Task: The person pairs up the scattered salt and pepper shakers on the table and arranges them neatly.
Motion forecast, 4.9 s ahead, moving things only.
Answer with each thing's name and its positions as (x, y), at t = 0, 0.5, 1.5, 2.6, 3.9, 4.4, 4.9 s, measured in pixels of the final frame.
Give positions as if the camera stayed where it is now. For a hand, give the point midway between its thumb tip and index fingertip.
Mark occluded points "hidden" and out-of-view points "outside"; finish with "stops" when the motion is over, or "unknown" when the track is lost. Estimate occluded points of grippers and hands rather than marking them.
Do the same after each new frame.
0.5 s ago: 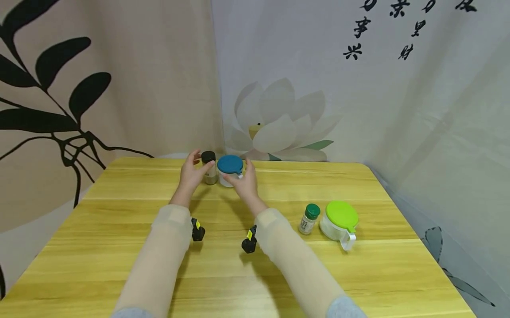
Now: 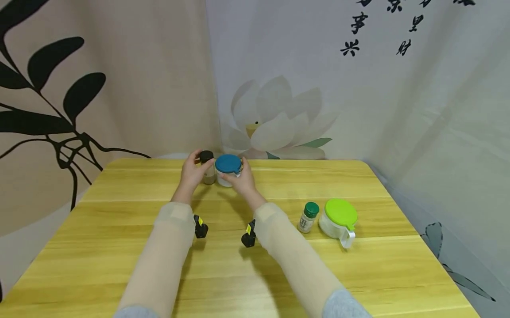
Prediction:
black-capped spice shaker: (207, 168) (208, 168) (208, 168) (209, 170) (214, 176) (214, 179) (214, 181)
seasoning jar with blue lid: (228, 170) (228, 170) (228, 171) (231, 174) (241, 181) (242, 184) (242, 188)
left hand: (202, 154) (202, 154) (204, 154) (206, 156) (210, 164) (211, 166) (210, 169)

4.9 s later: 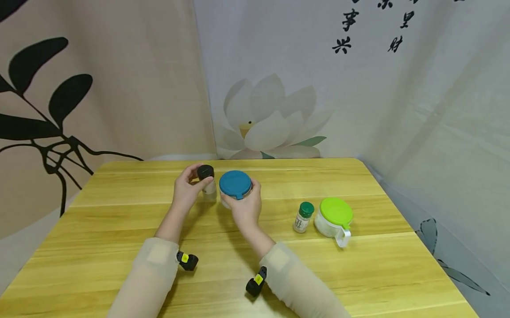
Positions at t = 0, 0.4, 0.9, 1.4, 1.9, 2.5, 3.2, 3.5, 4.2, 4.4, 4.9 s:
black-capped spice shaker: (207, 183) (206, 186) (205, 189) (206, 194) (208, 200) (208, 207) (204, 213) (205, 214) stops
seasoning jar with blue lid: (236, 189) (235, 193) (238, 196) (239, 200) (240, 206) (242, 211) (241, 217) stops
left hand: (203, 171) (201, 173) (201, 177) (202, 183) (203, 189) (203, 195) (200, 200) (200, 201) stops
right hand: (230, 184) (229, 187) (232, 190) (234, 194) (235, 200) (237, 206) (235, 212) stops

